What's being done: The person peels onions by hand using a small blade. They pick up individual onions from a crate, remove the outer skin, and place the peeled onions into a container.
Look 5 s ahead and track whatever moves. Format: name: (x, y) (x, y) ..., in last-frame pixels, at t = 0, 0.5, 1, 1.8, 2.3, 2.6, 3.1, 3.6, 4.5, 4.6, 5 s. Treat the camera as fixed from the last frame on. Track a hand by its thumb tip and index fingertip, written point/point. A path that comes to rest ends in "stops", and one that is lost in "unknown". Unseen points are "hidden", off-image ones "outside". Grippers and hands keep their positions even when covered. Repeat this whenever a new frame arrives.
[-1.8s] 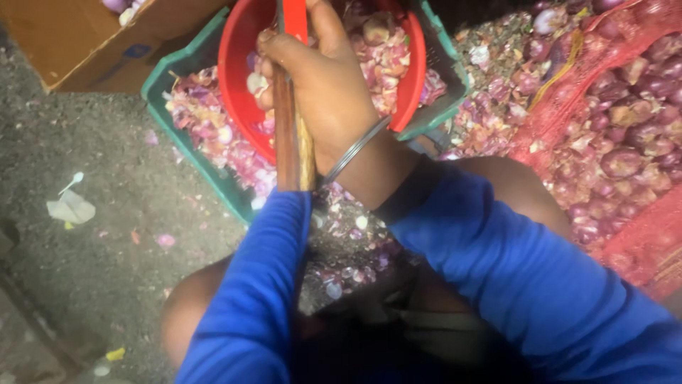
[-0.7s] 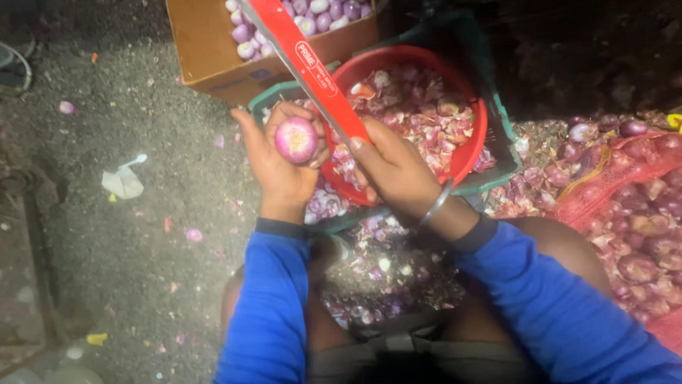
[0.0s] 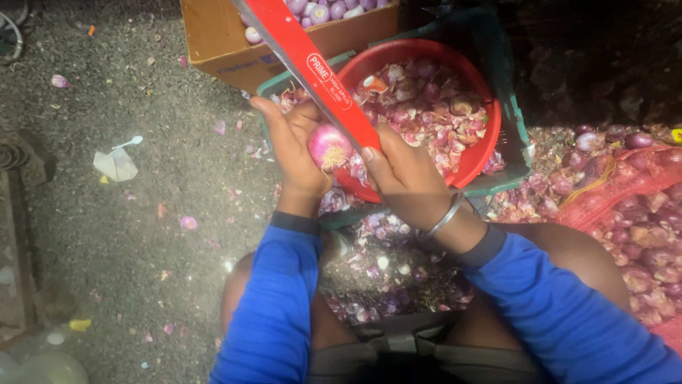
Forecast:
red blade knife with wooden handle: (328, 80) (317, 94) (332, 91) (329, 91) (335, 94) (300, 104) (329, 96) (350, 93) (334, 99) (325, 107) (331, 105)
purple onion: (330, 147) (332, 152) (337, 143) (332, 126) (350, 127) (347, 114) (307, 118) (326, 132) (337, 139) (326, 139) (349, 135)
left hand: (251, 104)/(334, 101) (238, 105)/(322, 97) (252, 122)/(335, 95) (251, 102)/(336, 92) (289, 90)/(362, 99) (304, 87)/(351, 84) (284, 77)/(311, 89) (267, 79)/(345, 108) (276, 103)/(347, 94) (259, 98)/(331, 88) (289, 96)/(348, 86)
right hand: (366, 151)/(359, 135) (361, 157)/(353, 146) (353, 161)/(339, 154) (352, 158)/(339, 158) (356, 169)/(340, 161) (338, 179)/(334, 183) (363, 170)/(360, 170) (364, 159)/(356, 162) (352, 170)/(339, 162) (347, 178)/(336, 173) (351, 175)/(340, 174)

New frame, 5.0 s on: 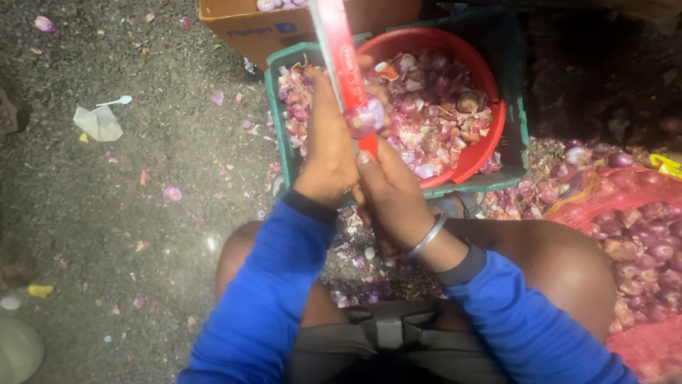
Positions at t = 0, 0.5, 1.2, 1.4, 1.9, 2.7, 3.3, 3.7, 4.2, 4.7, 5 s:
red blade knife with wooden handle: (350, 80) (333, 67) (368, 62) (367, 65) (432, 57) (470, 68) (474, 72) (507, 71) (520, 71) (451, 75) (490, 73)
purple onion: (362, 115) (351, 96) (362, 87) (367, 86) (372, 91) (391, 102) (396, 101) (391, 127) (378, 121) (378, 100) (378, 104)
left hand: (306, 65)/(368, 64) (325, 59)/(352, 57) (372, 117)/(365, 53) (373, 119)/(368, 56) (377, 123)/(373, 59) (390, 134)/(393, 69) (395, 135)/(397, 69) (370, 144)/(409, 95) (379, 135)/(400, 71) (404, 144)/(384, 57) (390, 137)/(386, 69)
right hand: (362, 155)/(350, 154) (373, 146)/(375, 144) (407, 128)/(405, 110) (409, 125)/(411, 107) (427, 104)/(428, 86) (428, 103)/(429, 95) (428, 106)/(433, 111) (450, 96)/(458, 98) (461, 89)/(470, 88) (409, 114)/(416, 107) (439, 99)/(444, 98)

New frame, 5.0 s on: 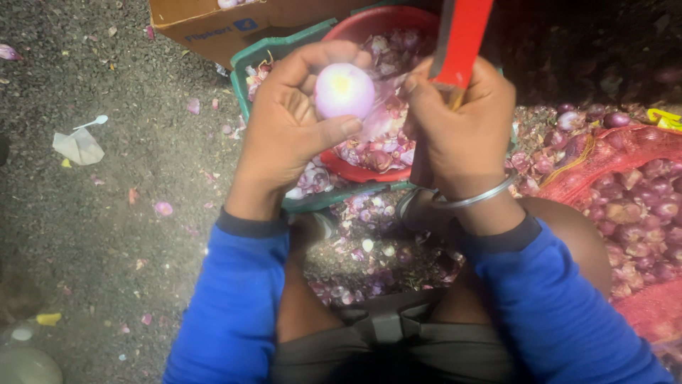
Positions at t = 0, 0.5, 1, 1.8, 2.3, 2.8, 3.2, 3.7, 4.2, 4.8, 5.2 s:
red blade knife with wooden handle: (461, 45) (455, 44) (415, 55) (467, 46) (446, 46) (419, 49) (274, 79) (376, 57) (314, 68) (383, 54) (414, 6)
purple onion: (344, 92) (326, 87) (351, 92) (346, 100) (277, 77) (226, 76) (210, 67) (320, 95) (220, 68) (346, 94) (369, 29)
left hand: (360, 127)/(348, 52) (311, 92)/(334, 48) (350, 98)/(348, 60) (336, 99)/(361, 57) (242, 58)/(290, 56) (176, 41)/(213, 48) (171, 40)/(210, 51) (295, 66)/(326, 88) (143, 34)/(225, 49) (319, 50)/(343, 78) (294, 28)/(298, 27)
right hand: (410, 79)/(416, 78) (405, 85)/(412, 70) (380, 102)/(390, 77) (408, 77)/(430, 59) (388, 95)/(404, 76) (359, 117)/(374, 100) (303, 173)/(304, 147) (339, 113)/(359, 83) (317, 149)/(325, 104) (368, 97)/(368, 88) (382, 32)/(386, 27)

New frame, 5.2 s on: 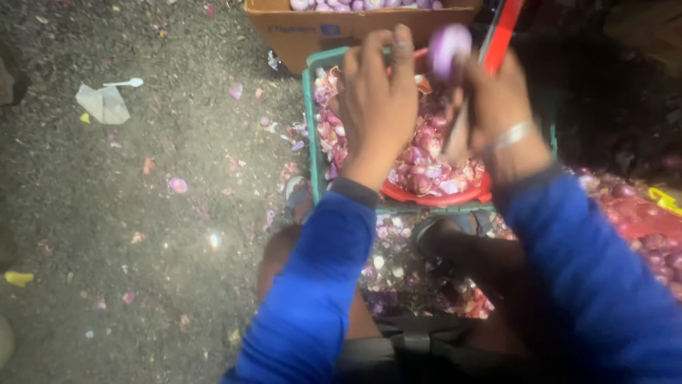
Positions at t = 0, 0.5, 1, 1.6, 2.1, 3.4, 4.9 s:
red blade knife with wooden handle: (499, 41) (529, 59) (460, 79) (453, 51) (504, 36) (506, 65) (458, 65)
pinkish red onion: hidden hidden hidden hidden (440, 87) (447, 113) (414, 116)
left hand: (409, 33)/(394, 33) (409, 41)/(395, 62) (425, 65)/(411, 81) (437, 69)/(417, 80) (434, 61)/(452, 78) (434, 97)/(437, 93) (419, 74)/(433, 98)
right hand: (462, 56)/(465, 53) (518, 96)/(531, 90) (442, 111)/(443, 110) (414, 107)/(426, 97) (432, 118)/(505, 52) (446, 131)/(474, 84) (426, 131)/(446, 102)

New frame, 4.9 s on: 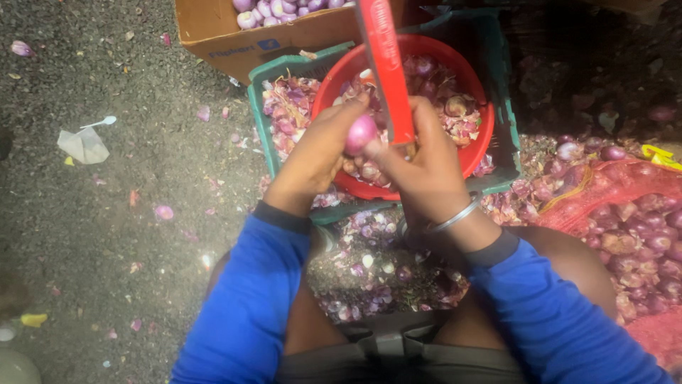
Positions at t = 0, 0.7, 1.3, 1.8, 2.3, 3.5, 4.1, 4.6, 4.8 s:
red blade knife with wooden handle: (391, 80) (355, 82) (334, 110) (337, 93) (373, 91) (376, 75) (360, 83) (360, 83) (354, 85)
pinkish red onion: (360, 133) (341, 134) (315, 133) (331, 119) (354, 110) (341, 104) (334, 114) (349, 139) (342, 136)
left hand: (358, 92)/(378, 112) (305, 75)/(354, 80) (271, 76)/(326, 83) (289, 79)/(335, 84) (331, 81)/(355, 84) (321, 68)/(345, 72) (280, 67)/(351, 80) (301, 78)/(359, 79) (288, 76)/(346, 82)
right hand: (370, 147)/(389, 116) (374, 148)/(364, 147) (356, 180)/(349, 180) (351, 168)/(344, 172) (379, 153)/(358, 144) (384, 133)/(373, 135) (375, 141)/(370, 150) (377, 140)/(362, 129) (372, 144)/(362, 129)

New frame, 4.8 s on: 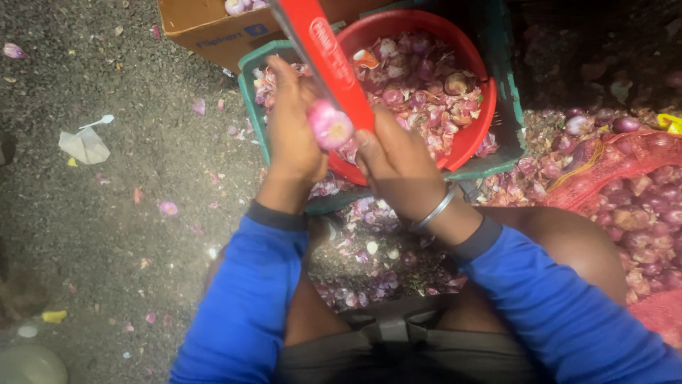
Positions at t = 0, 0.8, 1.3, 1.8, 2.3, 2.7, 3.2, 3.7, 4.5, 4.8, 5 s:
red blade knife with wooden handle: (337, 69) (325, 83) (326, 77) (322, 93) (311, 99) (312, 87) (364, 55) (375, 52) (423, 59) (432, 62) (428, 65)
pinkish red onion: (330, 125) (324, 111) (327, 114) (315, 100) (330, 103) (303, 105) (337, 82) (361, 93) (367, 91) (367, 94) (368, 99)
left hand: (268, 65)/(331, 67) (262, 77)/(325, 64) (309, 67)/(350, 72) (258, 72)/(314, 62) (296, 60)/(330, 64) (293, 70)/(298, 63) (307, 61)/(338, 59) (356, 87)/(366, 67) (390, 115)/(366, 59) (388, 120)/(368, 68) (386, 124)/(372, 73)
right hand: (360, 132)/(349, 116) (347, 157)/(332, 153) (351, 147)/(334, 141) (340, 165)/(329, 165) (339, 164)/(337, 172) (351, 148)/(361, 146) (381, 116)/(379, 112) (387, 110)/(393, 101) (405, 97)/(415, 83) (404, 101)/(408, 92) (404, 104)/(413, 98)

